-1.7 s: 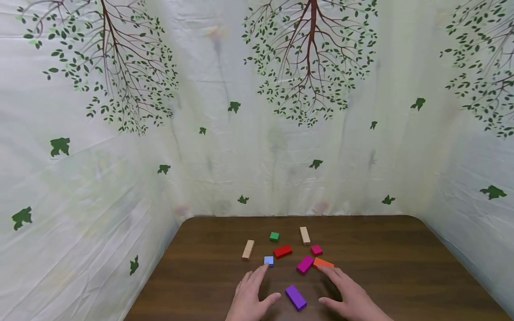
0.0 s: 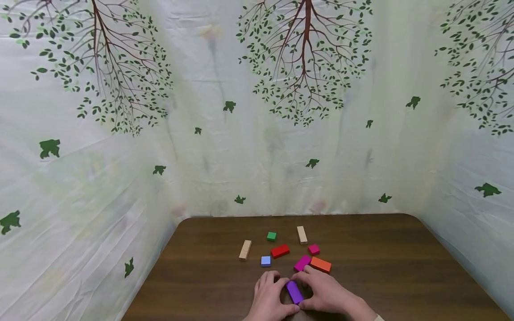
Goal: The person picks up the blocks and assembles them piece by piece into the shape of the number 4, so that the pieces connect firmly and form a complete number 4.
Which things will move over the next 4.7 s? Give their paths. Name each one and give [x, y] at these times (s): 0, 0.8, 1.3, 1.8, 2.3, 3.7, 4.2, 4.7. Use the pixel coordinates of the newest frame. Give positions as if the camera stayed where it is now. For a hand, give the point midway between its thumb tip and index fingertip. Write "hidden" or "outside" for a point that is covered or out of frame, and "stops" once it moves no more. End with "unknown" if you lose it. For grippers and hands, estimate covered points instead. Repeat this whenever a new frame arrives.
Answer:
right hand: [286, 293] [290, 295] [290, 295] [292, 289] [293, 263] [291, 266] stops

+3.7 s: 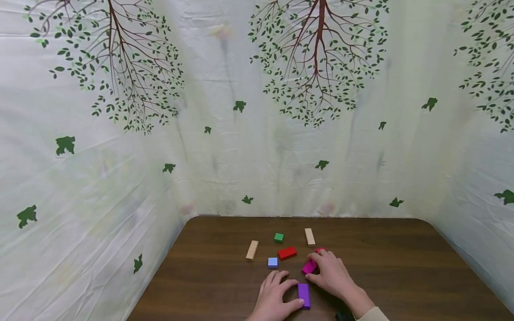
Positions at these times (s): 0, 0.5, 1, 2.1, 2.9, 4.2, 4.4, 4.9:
long magenta block: [309, 267] [309, 265] [306, 267] [303, 274] stops
right hand: [298, 268] [298, 265] [295, 267] [292, 274] [291, 272] [297, 260] [304, 254] [307, 254]

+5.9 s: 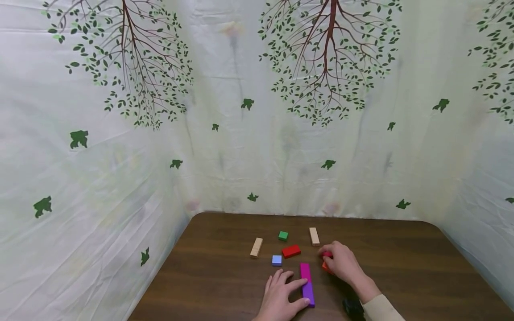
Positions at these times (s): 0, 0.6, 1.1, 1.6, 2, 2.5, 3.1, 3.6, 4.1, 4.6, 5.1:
small pink square block: [327, 254] [328, 249] [325, 248] [316, 250] [310, 255] [307, 257] stops
right hand: [313, 256] [317, 253] [315, 246] [306, 249] [299, 253] [297, 256] [296, 259] [295, 259] [296, 259] [301, 250] [305, 238]

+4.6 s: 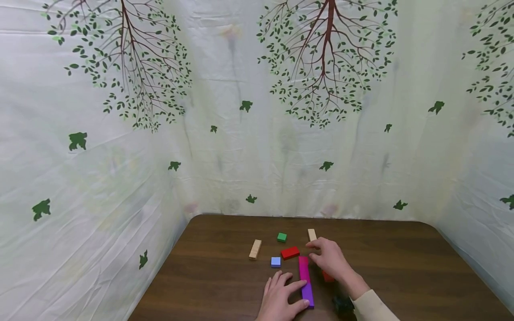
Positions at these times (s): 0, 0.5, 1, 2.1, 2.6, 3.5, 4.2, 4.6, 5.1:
plain wooden block: [312, 236] [312, 236] [313, 237] [313, 237] [314, 235] [307, 241] [300, 245] stops
right hand: [300, 251] [304, 239] [304, 235] [304, 236] [306, 234] [298, 237] [292, 240] [293, 241] [293, 245]

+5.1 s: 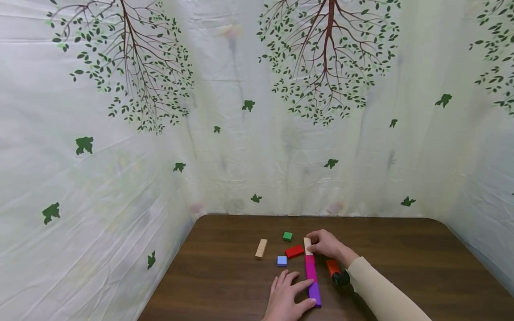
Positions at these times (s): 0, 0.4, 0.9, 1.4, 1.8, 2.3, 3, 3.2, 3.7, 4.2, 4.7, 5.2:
right hand: [299, 243] [299, 243] [299, 242] [304, 240] [312, 245] [317, 261] [320, 269] [322, 270] [322, 270] [323, 268] stops

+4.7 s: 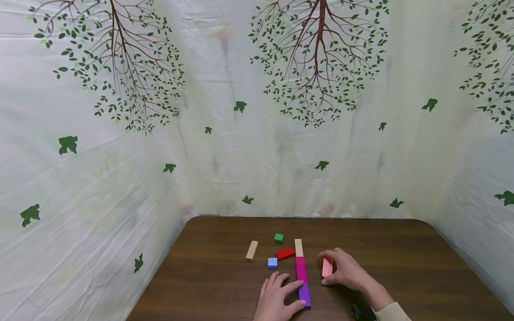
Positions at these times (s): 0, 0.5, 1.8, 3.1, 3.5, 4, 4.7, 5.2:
orange rectangular block: [328, 268] [328, 265] [319, 260] [314, 260] stops
right hand: [312, 269] [313, 267] [312, 256] stops

